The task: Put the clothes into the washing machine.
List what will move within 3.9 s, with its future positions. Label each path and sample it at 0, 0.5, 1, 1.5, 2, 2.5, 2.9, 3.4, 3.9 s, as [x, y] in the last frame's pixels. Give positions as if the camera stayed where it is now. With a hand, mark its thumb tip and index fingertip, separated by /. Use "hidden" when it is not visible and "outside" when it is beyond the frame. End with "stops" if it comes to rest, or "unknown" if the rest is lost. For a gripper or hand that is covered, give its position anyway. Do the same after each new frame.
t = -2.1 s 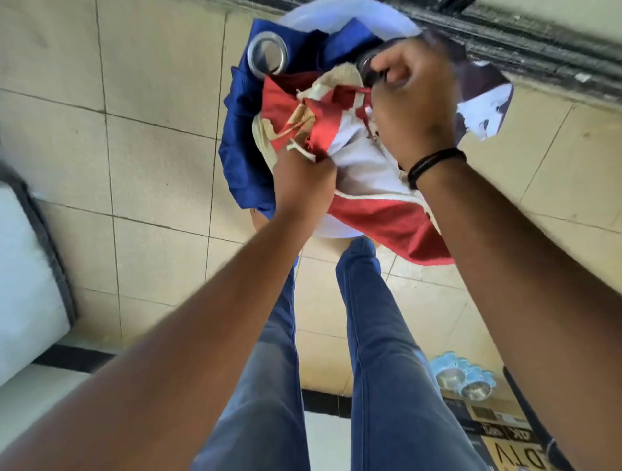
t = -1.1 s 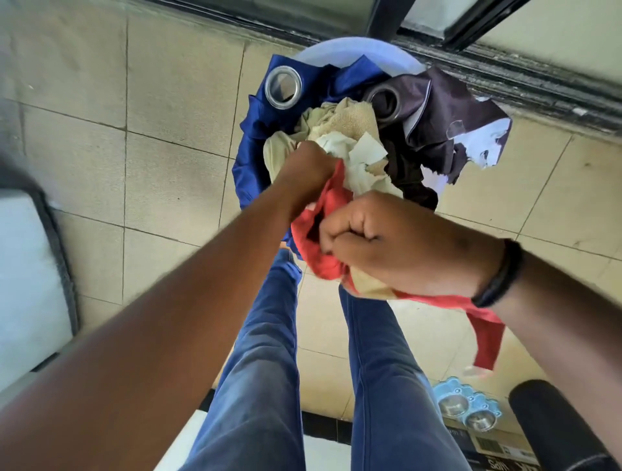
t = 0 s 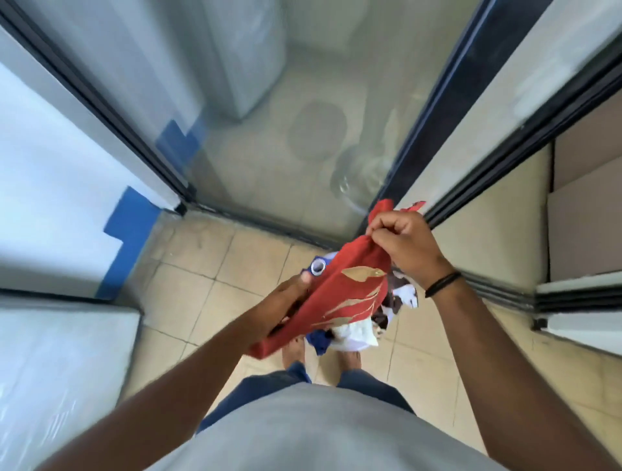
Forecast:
red cloth with leaf pattern: [345, 286] [380, 297] [356, 244] [210, 305] [32, 438] outside outside outside outside
left hand: [319, 280]/[327, 291] [331, 229]/[342, 234] [312, 186]/[323, 172] [48, 384]/[56, 371] outside outside unknown
right hand: [374, 234]/[367, 242] [418, 201]/[444, 181] [421, 255]/[393, 270] [297, 225]/[293, 229] [14, 289]/[27, 299] outside outside outside outside

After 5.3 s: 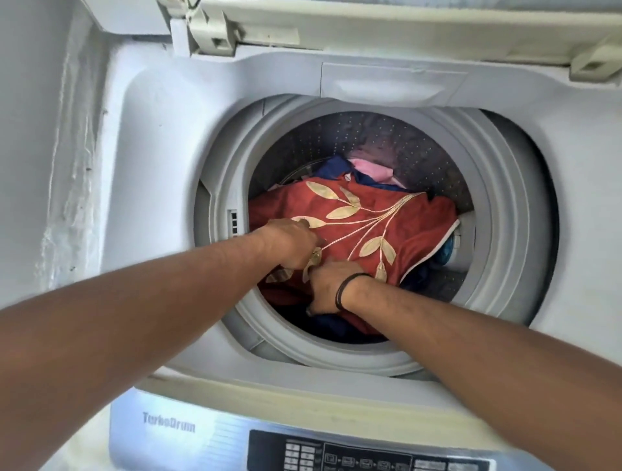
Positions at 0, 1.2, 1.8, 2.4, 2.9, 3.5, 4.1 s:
red cloth with leaf pattern: [355, 228] [354, 289] [354, 289] hidden hidden hidden hidden
left hand: [298, 261]/[320, 242] [339, 284]/[349, 275] [380, 444]/[374, 425] outside outside outside outside
right hand: [310, 309]/[317, 283] [424, 282]/[427, 261] outside outside outside outside outside

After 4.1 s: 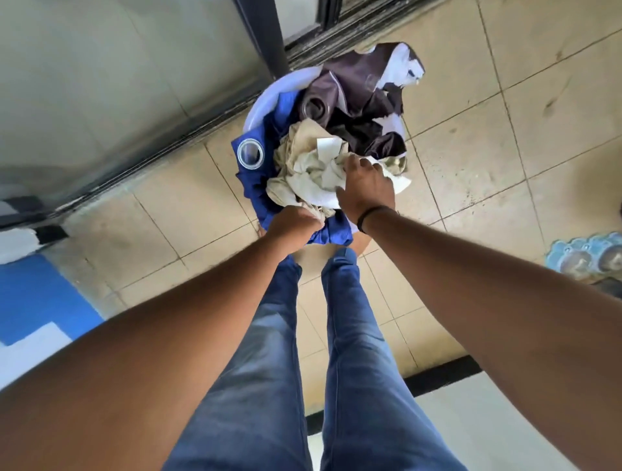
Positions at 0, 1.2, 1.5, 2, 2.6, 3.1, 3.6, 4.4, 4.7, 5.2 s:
white cloth: [326, 177] [354, 225] [339, 237] [335, 251] [297, 250] [331, 230] [345, 216] [155, 304] outside hidden
left hand: [317, 221]/[317, 225] [298, 241]/[310, 246] [311, 229]/[302, 246] [320, 259]/[313, 270] [311, 190]/[327, 184] [321, 185]/[304, 198] [290, 254]/[271, 266] outside unknown
right hand: [343, 187]/[352, 167] [304, 208]/[303, 204] [289, 289]/[281, 284] [306, 208]/[323, 213] [303, 223]/[295, 224] [337, 225]/[311, 212] [414, 162]/[400, 145] [396, 263]/[407, 242] [552, 141]/outside unknown

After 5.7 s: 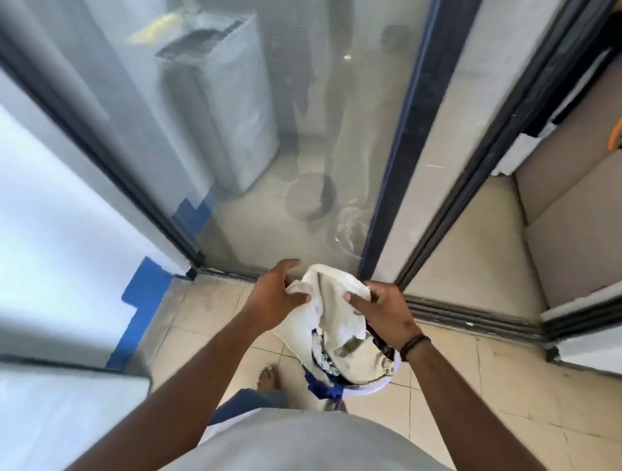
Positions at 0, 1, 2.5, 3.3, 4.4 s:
white cloth: [321, 311] outside outside outside outside
left hand: [308, 298]/[302, 267] outside outside outside outside
right hand: [344, 295]/[362, 309] outside outside outside outside

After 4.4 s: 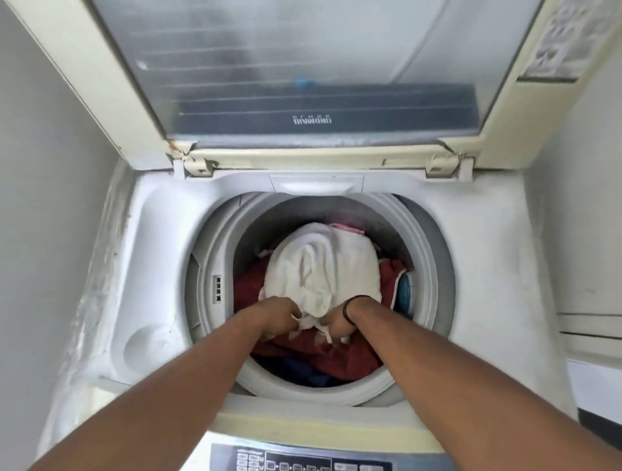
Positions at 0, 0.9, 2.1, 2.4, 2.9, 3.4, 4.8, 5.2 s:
white cloth: [321, 272] [269, 340] hidden hidden hidden hidden hidden hidden
left hand: [298, 326]/[299, 316] [298, 403]/[299, 408] outside outside outside outside outside outside
right hand: [329, 346]/[327, 327] outside unknown

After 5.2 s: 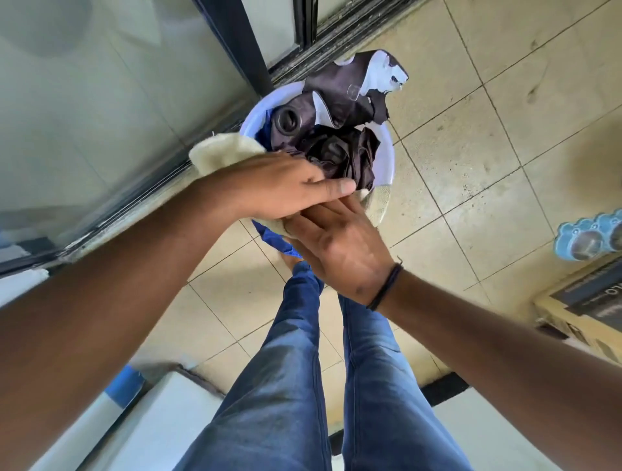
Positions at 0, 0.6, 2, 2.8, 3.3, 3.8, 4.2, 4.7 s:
beige towel: [238, 155] [331, 205] [357, 82] [295, 137] [307, 271] outside outside outside
left hand: [358, 184]/[310, 203] [332, 241]/[310, 225] [318, 40]/[359, 57] [250, 182]/[295, 128] [111, 292]/[79, 250] unknown
right hand: [295, 221]/[289, 212] [382, 209]/[386, 193] [352, 117]/[328, 136] [303, 200]/[272, 179] unknown

